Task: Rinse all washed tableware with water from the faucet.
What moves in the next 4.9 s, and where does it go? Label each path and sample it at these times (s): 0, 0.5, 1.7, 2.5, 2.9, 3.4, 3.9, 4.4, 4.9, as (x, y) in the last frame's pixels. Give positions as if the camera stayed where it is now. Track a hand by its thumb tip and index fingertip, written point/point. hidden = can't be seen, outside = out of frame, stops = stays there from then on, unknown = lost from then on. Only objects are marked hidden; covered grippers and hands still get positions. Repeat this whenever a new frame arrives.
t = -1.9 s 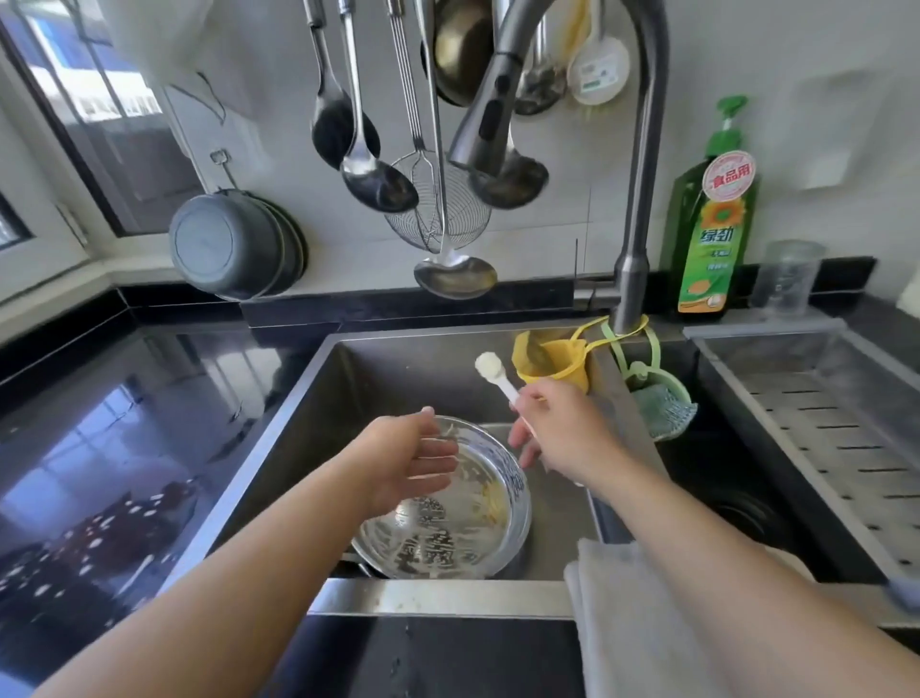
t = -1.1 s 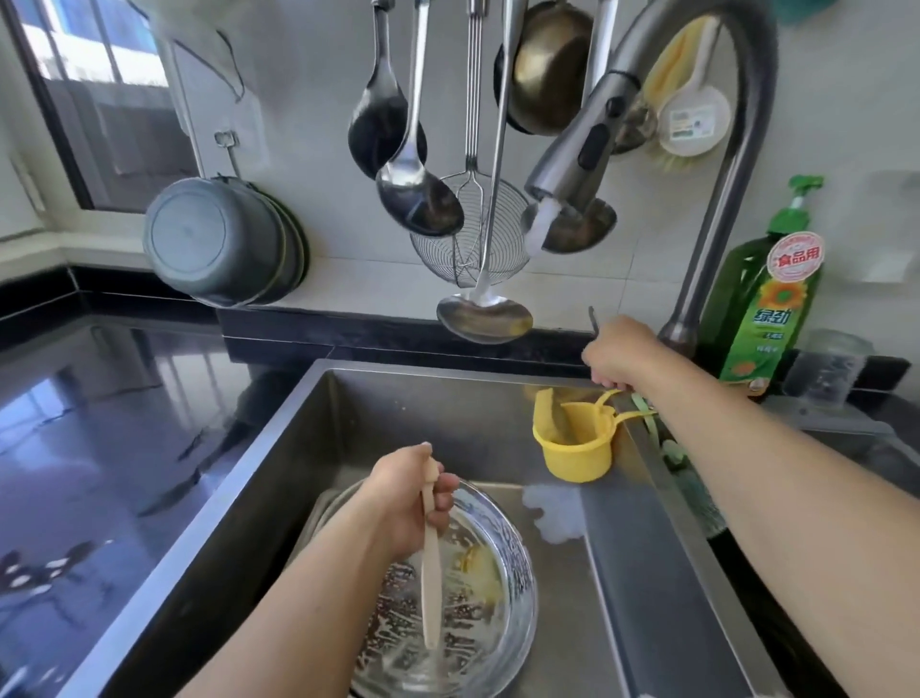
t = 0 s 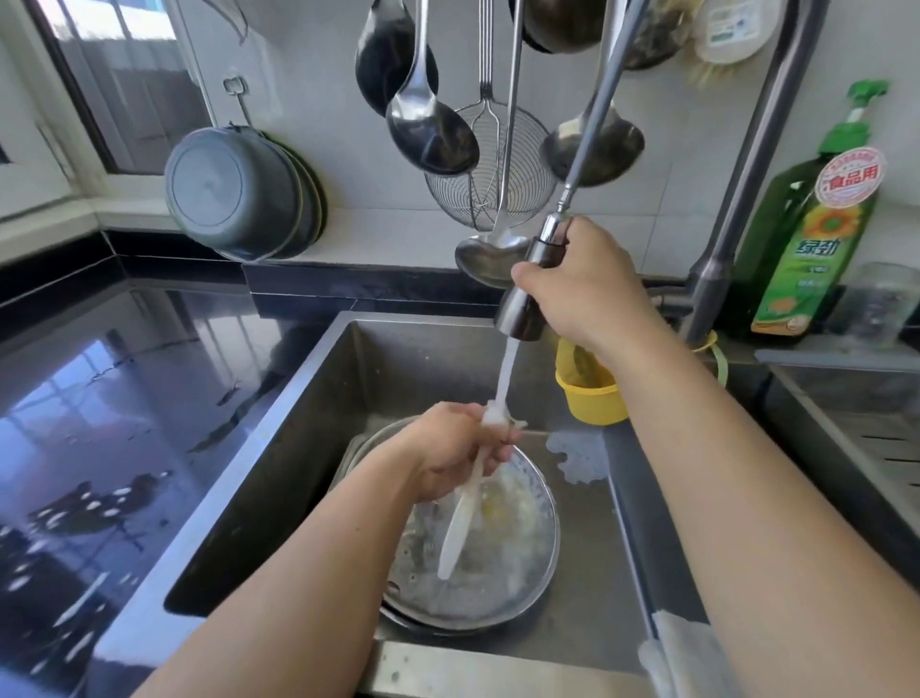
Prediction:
small white plastic spoon: (470, 492) (459, 499) (485, 478) (467, 486) (485, 476) (494, 472) (504, 466) (505, 440) (668, 311)
pull-out faucet spray head: (532, 284) (519, 284) (539, 285) (532, 286) (543, 287) (538, 285) (529, 283) (575, 285) (651, 295)
left hand: (503, 436)/(512, 433) (496, 422)/(513, 400) (477, 384)/(512, 401) (487, 385)/(500, 421) (485, 396)/(496, 420) (510, 399)/(508, 412) (496, 407)/(499, 408) (495, 390)/(505, 415) (605, 300)/(609, 300)
right hand: (518, 261)/(536, 244) (496, 266)/(508, 252) (522, 263)/(538, 248) (512, 269)/(527, 259) (520, 273)/(534, 259) (517, 270)/(530, 254) (510, 266)/(525, 255) (550, 272)/(565, 255) (624, 286)/(625, 264)

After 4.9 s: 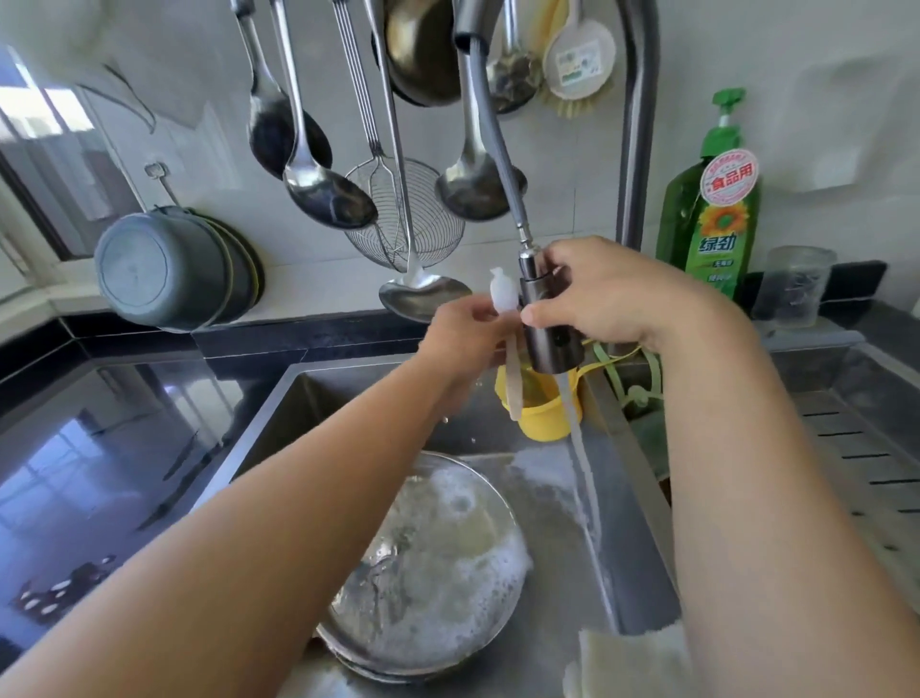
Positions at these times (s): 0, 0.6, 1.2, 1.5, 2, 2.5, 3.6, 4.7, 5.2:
small white plastic spoon: (510, 345) (520, 365) (529, 382) stops
round stainless steel dish: (417, 564) (417, 564) (421, 556) (419, 536) (439, 513) (449, 519) (427, 523) (410, 488) (418, 505)
pull-out faucet spray head: (548, 317) (537, 319) (410, 330) (398, 325) (394, 324) (398, 317) (476, 308) (394, 328) (395, 315)
left hand: (517, 324)/(523, 323) (491, 364)/(512, 370) (309, 540)/(306, 546) (301, 510)/(319, 505) (336, 455)/(350, 456) (357, 454)/(361, 459) (341, 447)/(344, 462) (338, 435)/(338, 447) (354, 454)/(345, 468)
right hand: (515, 314)/(517, 293) (509, 311)/(521, 296) (391, 320)/(400, 297) (379, 314)/(396, 293) (375, 315)/(394, 294) (369, 305)/(401, 279) (455, 303)/(478, 268) (372, 321)/(391, 301) (368, 303)/(400, 279)

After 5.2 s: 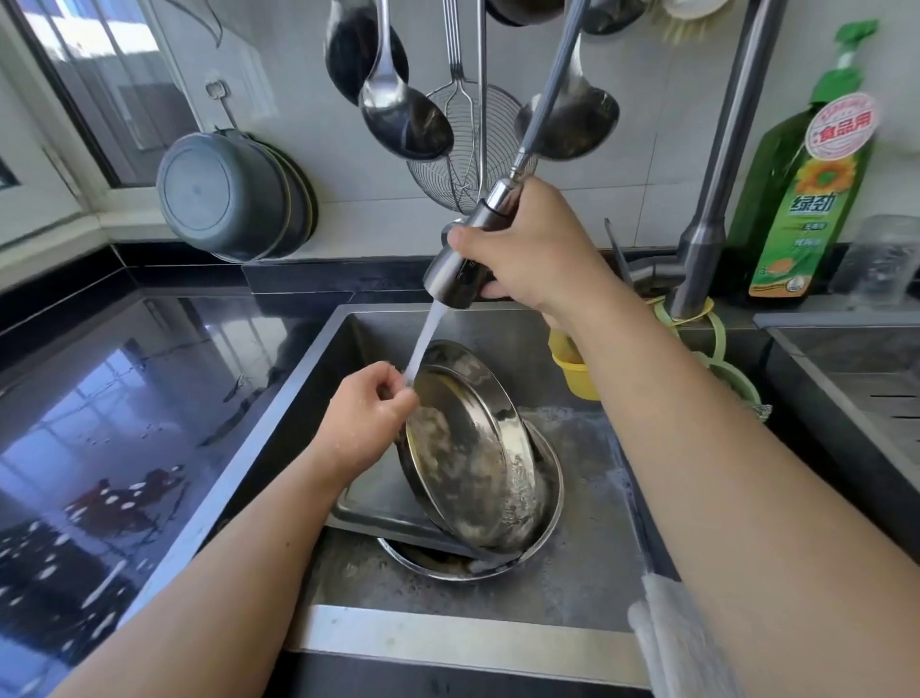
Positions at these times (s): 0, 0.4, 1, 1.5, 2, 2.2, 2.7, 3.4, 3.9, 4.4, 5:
round stainless steel dish: (467, 449) (471, 450) (504, 447) (442, 414) (465, 443) (470, 435) (464, 402) (459, 430) (483, 432) (482, 433) (470, 438)
pull-out faucet spray head: (471, 250) (549, 253) (569, 270) (571, 258) (503, 246) (492, 247) (509, 255) (475, 245) (460, 233) (484, 245) (541, 240)
left hand: (410, 393)/(402, 406) (414, 398)/(404, 394) (436, 411)/(456, 404) (446, 324)/(433, 336) (447, 339)/(462, 332) (444, 340)/(456, 334) (387, 345)/(395, 328) (382, 377)/(397, 365) (426, 335)/(441, 349) (434, 333)/(455, 353) (418, 343)/(437, 358)
right hand: (448, 234)/(479, 212) (530, 242)/(558, 212) (549, 263)/(564, 238) (548, 197)/(561, 209) (497, 181)/(507, 197) (489, 186)/(498, 199) (497, 196)/(502, 209) (465, 189)/(480, 212) (449, 173)/(471, 202) (471, 186)/(492, 212) (525, 196)/(550, 204)

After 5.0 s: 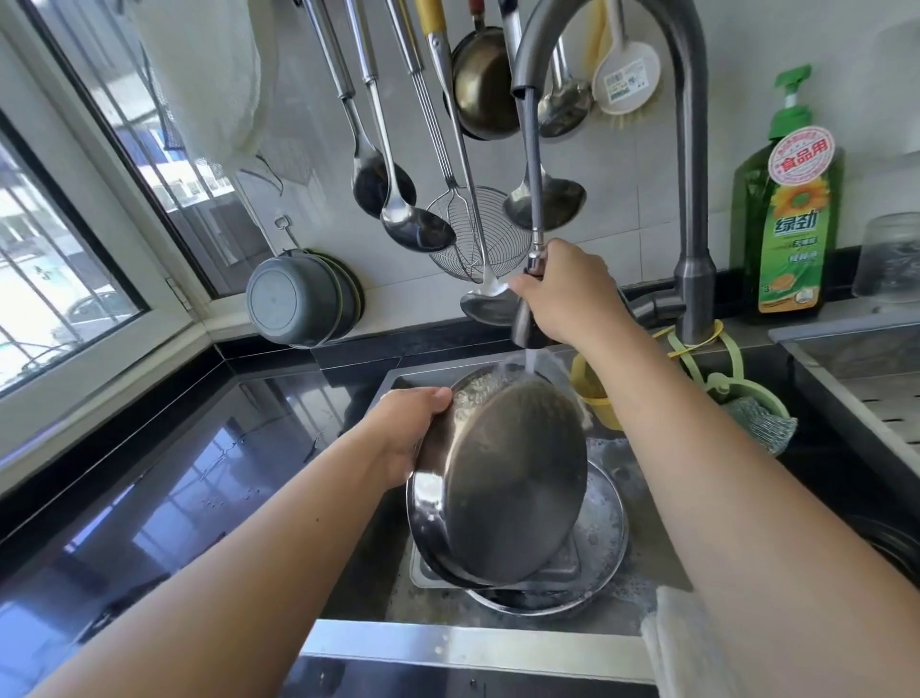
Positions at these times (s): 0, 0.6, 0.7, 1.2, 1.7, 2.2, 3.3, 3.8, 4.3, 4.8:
round stainless steel dish: (499, 475) (497, 464) (497, 460) (466, 476) (469, 466) (481, 469) (511, 519) (489, 498) (479, 462) (502, 481)
pull-out faucet spray head: (533, 302) (495, 317) (496, 319) (554, 311) (573, 309) (506, 324) (478, 310) (537, 305) (520, 326) (464, 314)
left hand: (446, 398)/(462, 410) (439, 390)/(461, 391) (435, 394)/(453, 388) (386, 405)/(401, 400) (482, 446)/(456, 443) (417, 506)/(407, 516) (424, 511)/(421, 515) (411, 489)/(395, 503) (405, 508)/(413, 516) (421, 517)/(421, 528)
right hand: (512, 271)/(536, 272) (477, 285)/(491, 293) (479, 288)/(493, 296) (528, 282)/(545, 280) (546, 280)/(564, 274) (486, 299)/(500, 305) (469, 278)/(485, 282) (523, 273)/(544, 261) (499, 302)/(515, 306) (458, 280)/(471, 285)

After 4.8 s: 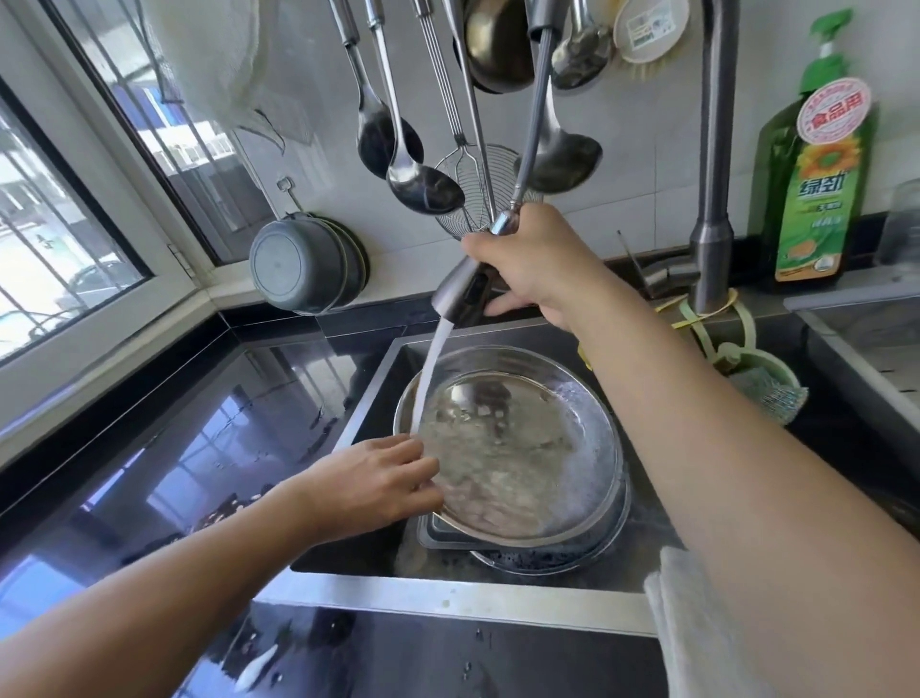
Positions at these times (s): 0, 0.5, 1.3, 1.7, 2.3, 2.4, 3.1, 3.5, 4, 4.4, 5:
round stainless steel dish: (507, 446) (490, 485) (434, 420) (444, 426) (557, 388) (621, 385) outside outside stops
gray rectangular tray: (460, 537) (460, 537) (460, 537) (460, 537) (460, 537) (460, 537) (460, 537) (460, 537) (487, 494) (483, 477) (472, 467)
pull-out faucet spray head: (473, 276) (571, 285) (522, 137) stops
thin metal faucet lever: (630, 255) (628, 253) (627, 251) (634, 246) (645, 238) (645, 238) (645, 238) (645, 238) (645, 238) (631, 237) (588, 266)
left hand: (428, 479)/(427, 490) (433, 456)/(451, 454) (352, 368)/(359, 367) (347, 402)/(357, 396) (457, 435)/(455, 438) (522, 438)/(527, 440) (848, 399)/(849, 400) (663, 431)/(667, 446) (428, 482)/(425, 486) (436, 484)/(437, 485) (441, 448)/(461, 443)
right hand: (467, 241)/(481, 247) (543, 251)/(567, 239) (649, 315)/(641, 295) (623, 271)/(624, 245) outside outside outside outside (605, 343)/(596, 342) (607, 294)/(636, 239) (498, 102)/(504, 105)

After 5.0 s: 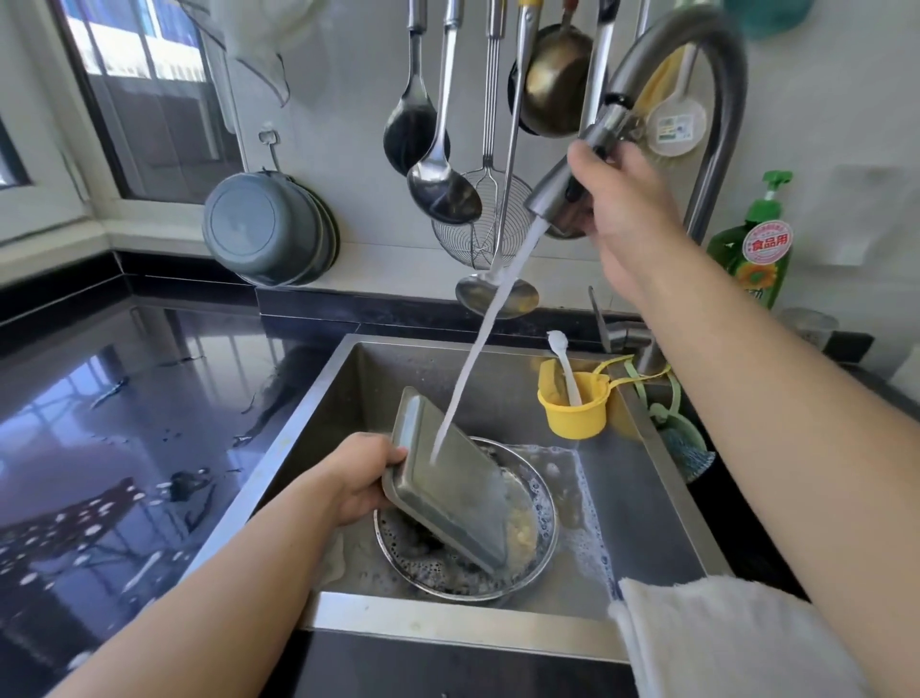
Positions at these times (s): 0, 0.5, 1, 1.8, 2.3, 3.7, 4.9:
gray rectangular tray: (448, 482) (454, 466) (467, 468) (465, 454) (455, 448) (445, 469) (471, 481)
pull-out faucet spray head: (575, 176) (506, 330) (493, 324) (559, 331) (507, 329) (588, 336) (486, 315)
left hand: (394, 458)/(414, 456) (413, 438)/(431, 437) (442, 442)/(454, 442) (398, 410)/(424, 422) (393, 413)/(410, 420) (443, 366)/(420, 377) (393, 418)/(419, 424)
right hand: (569, 144)/(567, 149) (491, 318)/(500, 303) (481, 307)/(498, 291) (544, 325)/(563, 300) (493, 325)/(498, 305) (579, 327)/(591, 305) (478, 309)/(491, 284)

